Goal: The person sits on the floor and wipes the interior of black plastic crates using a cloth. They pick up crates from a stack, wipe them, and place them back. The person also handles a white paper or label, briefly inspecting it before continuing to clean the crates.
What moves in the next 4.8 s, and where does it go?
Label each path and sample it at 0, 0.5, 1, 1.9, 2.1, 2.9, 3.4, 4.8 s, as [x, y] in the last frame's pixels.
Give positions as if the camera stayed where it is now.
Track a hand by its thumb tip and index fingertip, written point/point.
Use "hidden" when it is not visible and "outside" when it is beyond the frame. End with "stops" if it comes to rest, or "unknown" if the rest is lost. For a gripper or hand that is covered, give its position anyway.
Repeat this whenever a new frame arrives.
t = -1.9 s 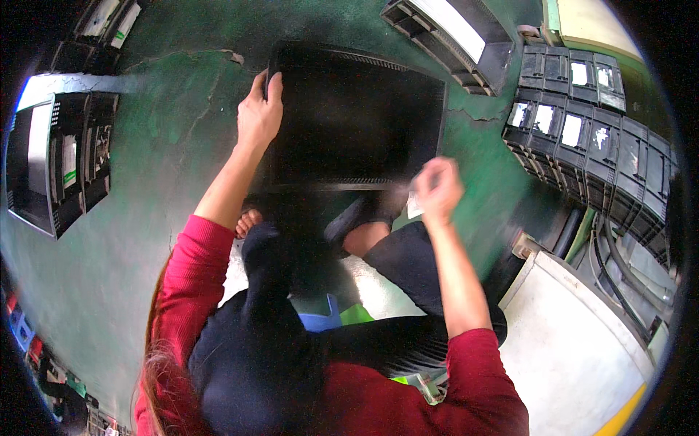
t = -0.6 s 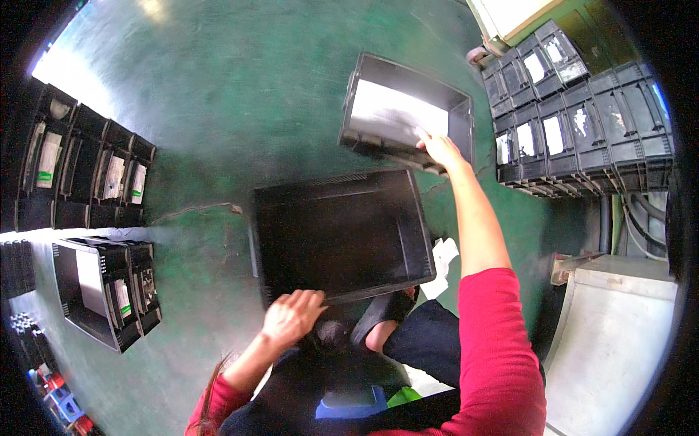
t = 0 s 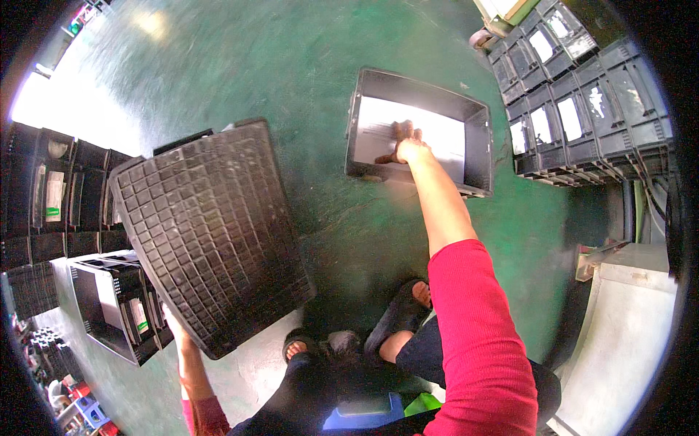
black plastic crate: [213, 234] [245, 240] [198, 211] [291, 271] [296, 267] [262, 281] [108, 314] [82, 327]
white paper sheet: [413, 135] [410, 137] [461, 97] [304, 239] [306, 243] [271, 277] [116, 310] [83, 314]
left hand: [165, 293]/[177, 284] [207, 297]/[217, 288] [171, 284]/[167, 266] [274, 338]/[262, 324] [246, 326]/[231, 315] [209, 328]/[186, 295] [157, 335]/[142, 334] [237, 369]/[223, 361]
right hand: [380, 160]/[398, 123] [408, 151]/[409, 138] [487, 103]/[478, 101] [337, 254]/[339, 235] [391, 242]/[406, 221] [369, 259]/[373, 227] [127, 318]/[141, 304] [407, 179]/[401, 155]

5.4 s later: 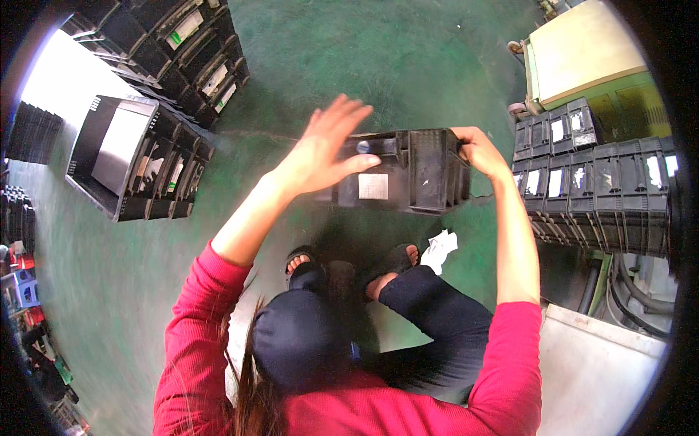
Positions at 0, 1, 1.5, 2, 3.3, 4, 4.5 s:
black plastic crate: [399, 171] [351, 182] [338, 168] [339, 182] [346, 180] [306, 169] [311, 153]
stack of white paper: hidden [344, 183] [342, 183] [340, 183] [459, 160] [443, 160] [443, 160]
left hand: [366, 156]/[362, 113] [312, 166]/[316, 156] [348, 181]/[334, 156] [385, 229]/[387, 206] [322, 220]/[326, 209] [248, 167]/[261, 172] [254, 129]/[264, 143]
right hand: [462, 155]/[439, 144] [336, 200]/[339, 191] [380, 190]/[362, 190] [404, 190]/[397, 198] [464, 180]/[469, 188] [362, 266]/[360, 263] [361, 279]/[363, 275]

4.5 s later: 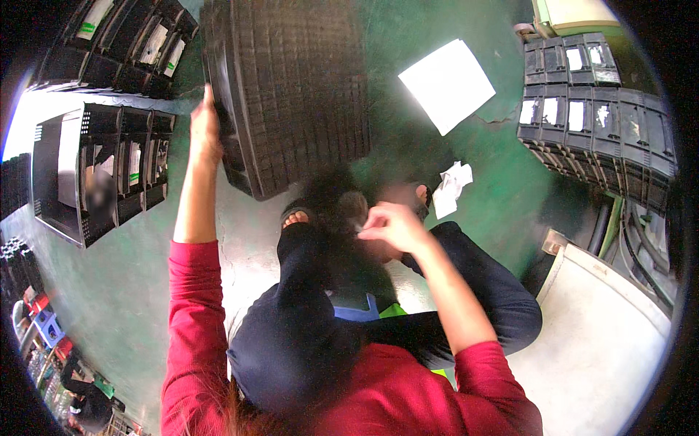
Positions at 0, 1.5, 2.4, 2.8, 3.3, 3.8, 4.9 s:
black plastic crate: [286, 93] [369, 128] [358, 142] [360, 141] [357, 135] [355, 134] [354, 130]
gray cleaning cloth: [352, 210] [352, 210] [310, 107] [350, 102] [306, 152] [323, 92] [301, 146]
left hand: [208, 83]/[226, 95] [310, 154]/[304, 134] [284, 118]/[273, 97] [289, 114]/[279, 95] [285, 109]/[279, 93] [283, 103]/[277, 88] [282, 97]/[276, 82]
right hand: [368, 232]/[370, 227] [389, 142]/[401, 121] [318, 123]/[317, 118] [336, 111]/[341, 103] [311, 156]/[298, 148] [318, 118]/[312, 110] [310, 163]/[299, 155]

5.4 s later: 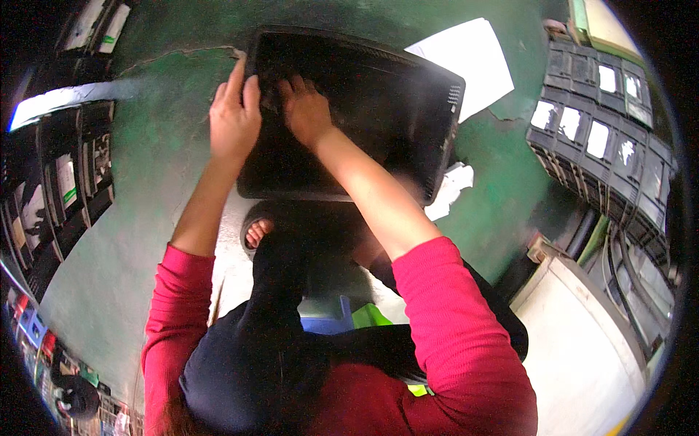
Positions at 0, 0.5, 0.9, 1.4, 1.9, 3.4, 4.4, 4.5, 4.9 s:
black plastic crate: [352, 117] [353, 120] [354, 117] [356, 117] [355, 117] [334, 93] [346, 120] [347, 114] [350, 121]
gray cleaning cloth: [293, 87] [418, 92] [410, 116] [294, 168] [295, 168] [284, 156] [363, 180] [300, 201] [308, 199]
left hand: [253, 78]/[244, 56] [254, 85]/[243, 63] [255, 84]/[243, 62] [256, 82]/[245, 61] [257, 83]/[244, 61] [250, 38]/[216, 11] [277, 119]/[249, 77] stops
right hand: [304, 101]/[297, 85] [400, 96]/[408, 87] [400, 131]/[404, 130] [306, 177]/[306, 174] [307, 181]/[309, 180] [310, 190]/[319, 167] [354, 189]/[363, 195] [316, 202]/[326, 205] [312, 220]/[309, 201]

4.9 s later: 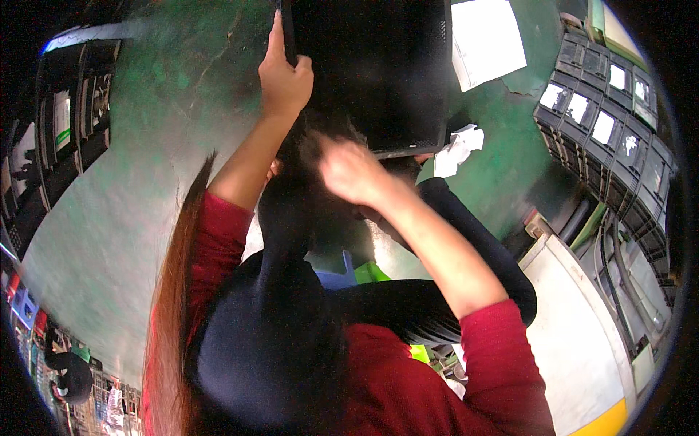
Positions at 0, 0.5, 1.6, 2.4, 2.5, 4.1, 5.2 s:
black plastic crate: [368, 71] [373, 71] [356, 84] [356, 86] [357, 86] [353, 70] [355, 54]
gray cleaning cloth: [324, 140] [318, 144] [400, 117] [381, 125] [387, 121] [408, 113] outside
left hand: [299, 56]/[277, 12] [302, 58]/[281, 16] [265, 90]/[237, 52] [265, 90]/[241, 52] [264, 90]/[240, 50] [252, 43]/outside [258, 25]/[246, 1]
right hand: [325, 162]/[322, 144] [335, 153]/[340, 153] [408, 131]/[404, 128] [364, 140]/[369, 137] [395, 137]/[400, 131] [412, 129]/[411, 128] outside

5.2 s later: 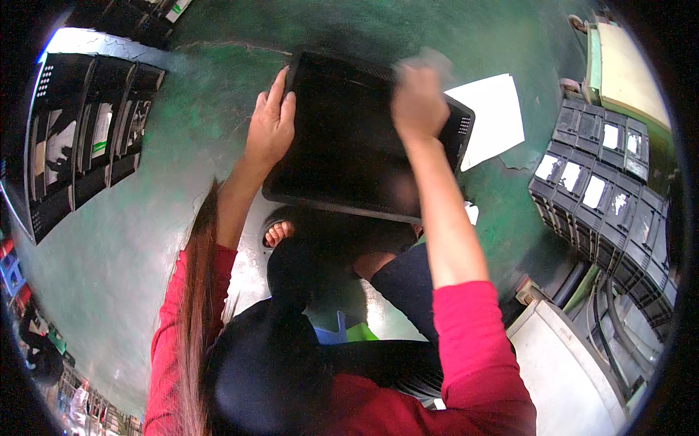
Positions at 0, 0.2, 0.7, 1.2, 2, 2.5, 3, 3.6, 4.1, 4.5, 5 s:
black plastic crate: [369, 136] [372, 132] [376, 127] [381, 133] [386, 138] [381, 131] [367, 139] [360, 141] [366, 146] [366, 144] [366, 138]
stack of white paper: [489, 117] [489, 117] [489, 117] [489, 117] [489, 117] [489, 117] [489, 117] [489, 117] [489, 117] [477, 115] [518, 151]
gray cleaning cloth: [426, 68] [272, 49] [370, 117] [281, 175] [307, 90] [443, 203] [458, 217] [449, 194] [349, 111] [329, 150] [191, 130]
left hand: [290, 96]/[283, 70] [279, 93]/[279, 70] [282, 96]/[287, 79] [285, 92]/[298, 83] [291, 88]/[301, 84] [308, 93]/[297, 70] [300, 102]/[291, 72] [296, 103]/[288, 80] [329, 88]/[317, 60] [339, 117]/[346, 118] [172, 97]/[182, 96]
right hand: [405, 81]/[403, 69] [287, 65]/[285, 49] [367, 124]/[382, 107] [277, 183]/[279, 163] [306, 83]/[318, 71] [440, 204]/[450, 200] [453, 218]/[462, 214] [441, 202]/[452, 194] [441, 123]/[440, 100] [467, 143]/[469, 156] [533, 177]/[527, 177]

